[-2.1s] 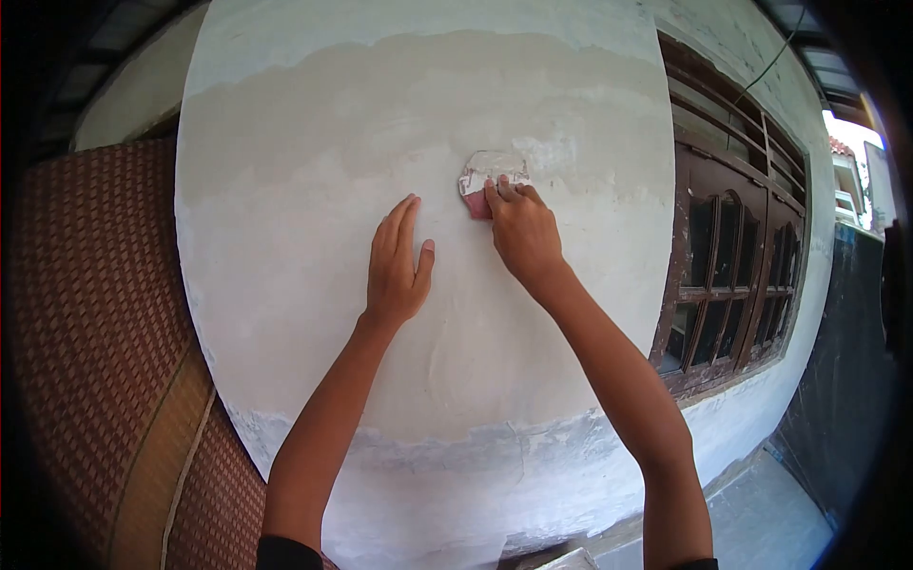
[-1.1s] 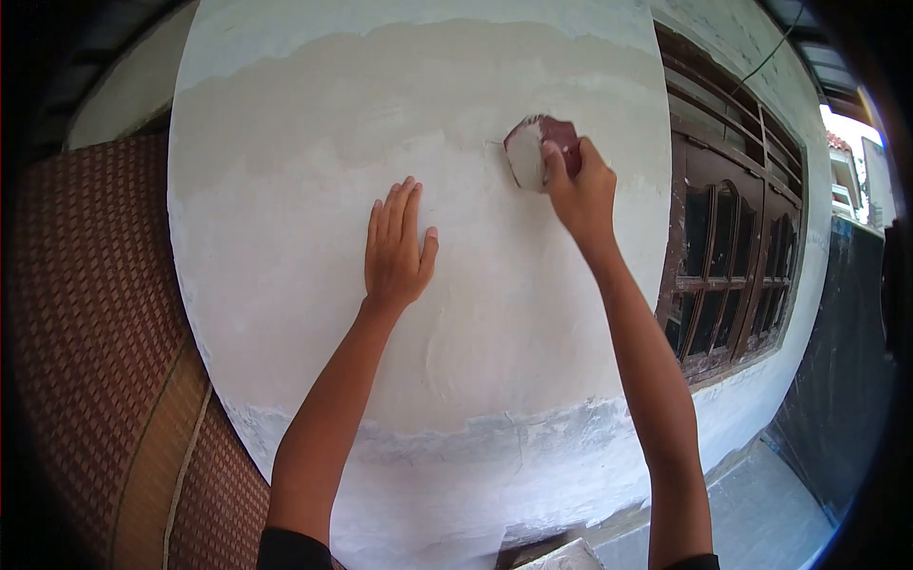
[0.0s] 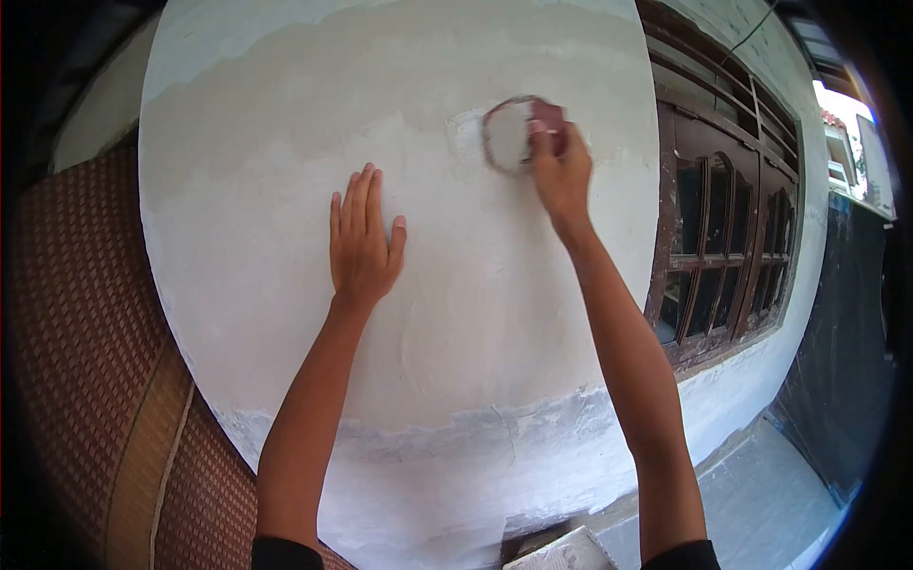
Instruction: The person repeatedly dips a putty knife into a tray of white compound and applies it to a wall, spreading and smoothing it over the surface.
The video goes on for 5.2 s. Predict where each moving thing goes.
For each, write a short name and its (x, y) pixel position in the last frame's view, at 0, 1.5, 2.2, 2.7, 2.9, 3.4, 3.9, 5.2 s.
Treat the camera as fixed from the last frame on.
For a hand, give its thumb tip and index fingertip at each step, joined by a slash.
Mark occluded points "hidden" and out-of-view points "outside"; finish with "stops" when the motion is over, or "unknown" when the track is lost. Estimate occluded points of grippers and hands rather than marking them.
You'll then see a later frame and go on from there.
reddish plastic putty knife: (521, 134) (554, 113) (601, 129) (565, 132) (541, 138) (531, 138) (524, 130) (583, 110)
right hand: (539, 127)/(546, 131) (568, 107)/(575, 117) (619, 125)/(611, 132) (584, 126)/(579, 130) (555, 133)/(564, 137) (545, 132)/(556, 131) (538, 124)/(545, 123) (598, 104)/(602, 109)

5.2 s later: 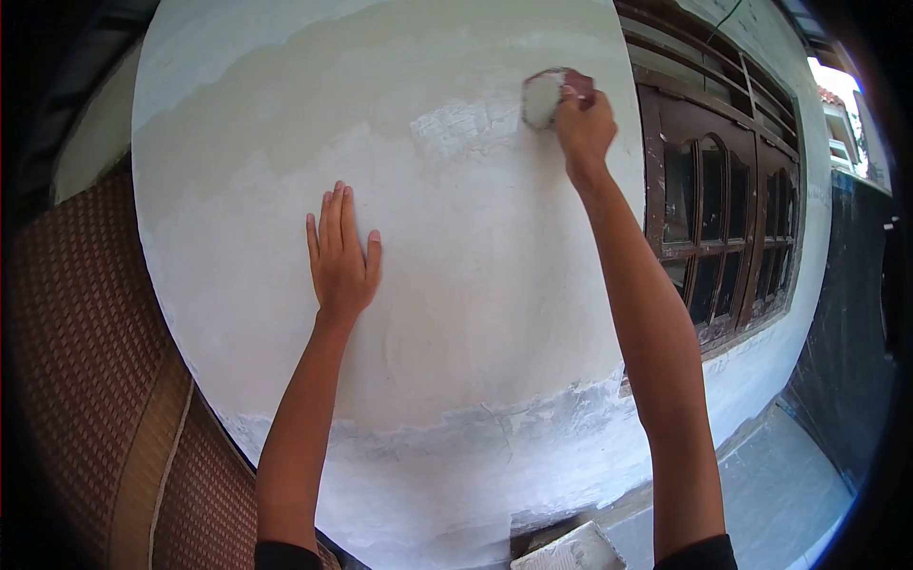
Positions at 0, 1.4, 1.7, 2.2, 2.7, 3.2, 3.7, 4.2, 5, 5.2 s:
reddish plastic putty knife: (553, 97) (577, 132) (574, 135) (532, 122) (619, 212) (626, 353) (603, 495) (600, 559) outside outside
left hand: (367, 235)/(347, 190) (364, 241)/(348, 197) (365, 242)/(348, 198) (371, 235)/(348, 194) (420, 263)/(395, 225) (489, 386)/(474, 354) (509, 515)/(502, 499) outside outside outside
right hand: (568, 89)/(574, 94) (596, 124)/(593, 129) (585, 132)/(589, 135) (543, 115)/(553, 113) (635, 207)/(630, 206) (638, 351)/(635, 346) (610, 492)/(610, 489) (603, 557)/(607, 553) outside/(591, 569) outside

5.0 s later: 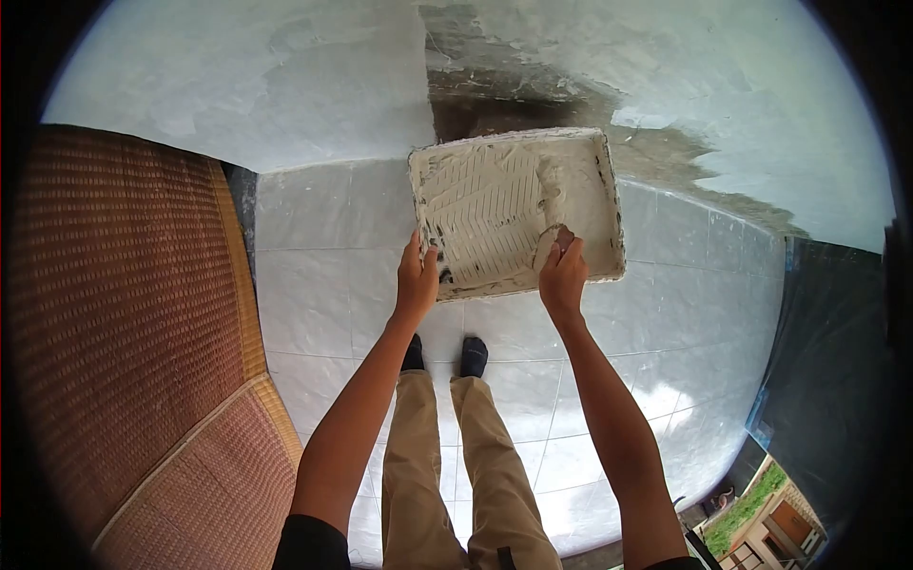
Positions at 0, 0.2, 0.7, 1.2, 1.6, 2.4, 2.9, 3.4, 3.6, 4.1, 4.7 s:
reddish plastic putty knife: (553, 245) (543, 248) (471, 253) (452, 262) (454, 261) (523, 194) hidden hidden hidden hidden hidden
left hand: (431, 247)/(417, 231) (429, 248)/(418, 234) (422, 245)/(416, 231) (414, 244)/(417, 233) (417, 244)/(420, 234) (335, 117)/(354, 90) unknown
right hand: (556, 246)/(562, 241) (547, 250)/(553, 243) (475, 255)/(483, 246) (457, 262)/(465, 257) (460, 257)/(465, 249) (549, 187)/(516, 163) unknown

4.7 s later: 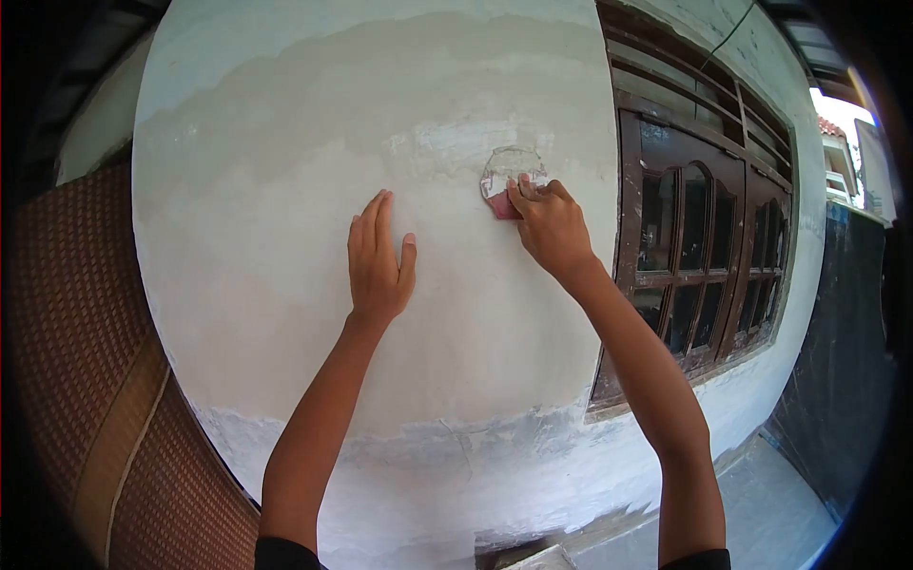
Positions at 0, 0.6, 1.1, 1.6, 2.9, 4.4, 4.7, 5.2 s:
reddish plastic putty knife: (511, 182) (512, 210) (535, 147) (563, 148) (603, 166) (568, 156) (616, 163) (620, 162)
right hand: (531, 212)/(514, 184) (536, 233)/(528, 212) (545, 141)/(551, 146) (572, 141)/(572, 148) (609, 156)/(609, 163) (578, 152)/(579, 159) (626, 159)/(625, 165) (627, 161)/(627, 166)

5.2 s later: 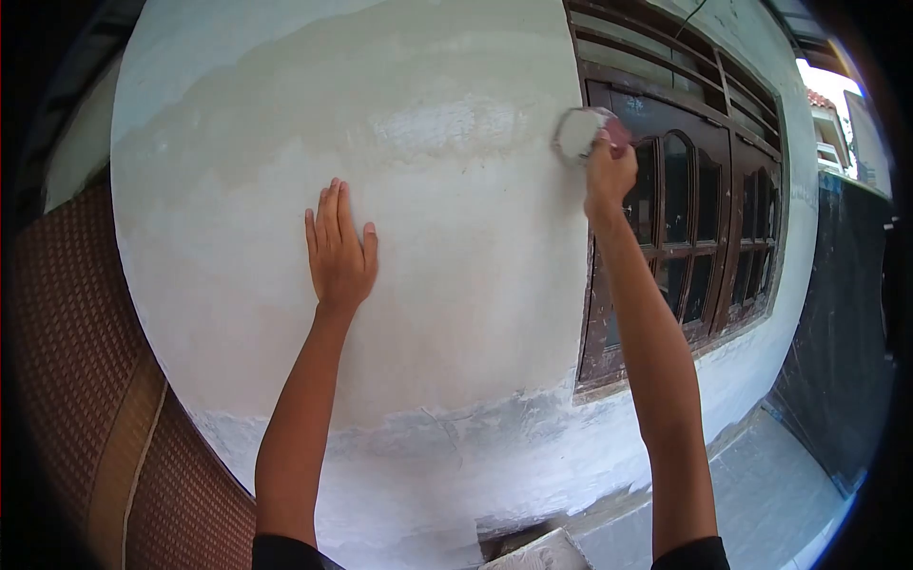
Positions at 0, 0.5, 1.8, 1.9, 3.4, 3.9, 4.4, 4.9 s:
reddish plastic putty knife: (589, 134) (574, 125) (608, 149) (617, 152) (597, 346) (578, 503) outside (541, 555)
right hand: (596, 132)/(597, 138) (584, 120)/(589, 128) (614, 142)/(613, 148) (627, 150)/(626, 154) (606, 342)/(602, 336) (584, 500)/(583, 494) (569, 568)/(575, 565) (543, 554)/(544, 553)

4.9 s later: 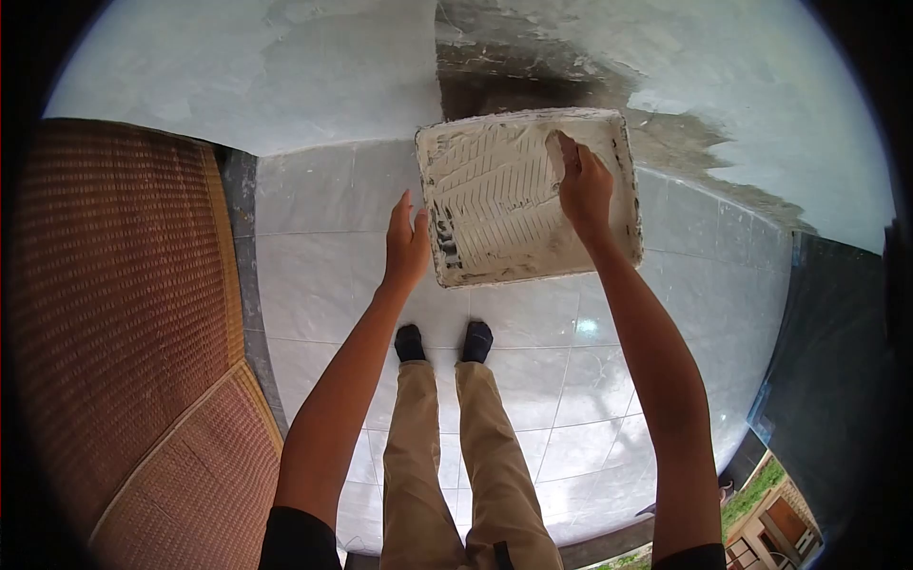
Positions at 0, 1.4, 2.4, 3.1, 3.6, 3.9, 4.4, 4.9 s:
reddish plastic putty knife: (564, 154) (530, 138) (506, 147) (435, 172) (454, 182) (460, 208) (529, 180) hidden
left hand: (423, 210)/(407, 191) (426, 208)/(421, 191) (423, 206)/(420, 190) (416, 205)/(421, 192) (417, 207)/(421, 190) (414, 204)/(419, 191) (382, 120)/(395, 95) unknown
right hand: (570, 155)/(571, 152) (551, 143)/(532, 135) (509, 155)/(505, 151) (438, 174)/(443, 180) (462, 185)/(464, 190) (469, 204)/(466, 212) (543, 179)/(525, 180) unknown

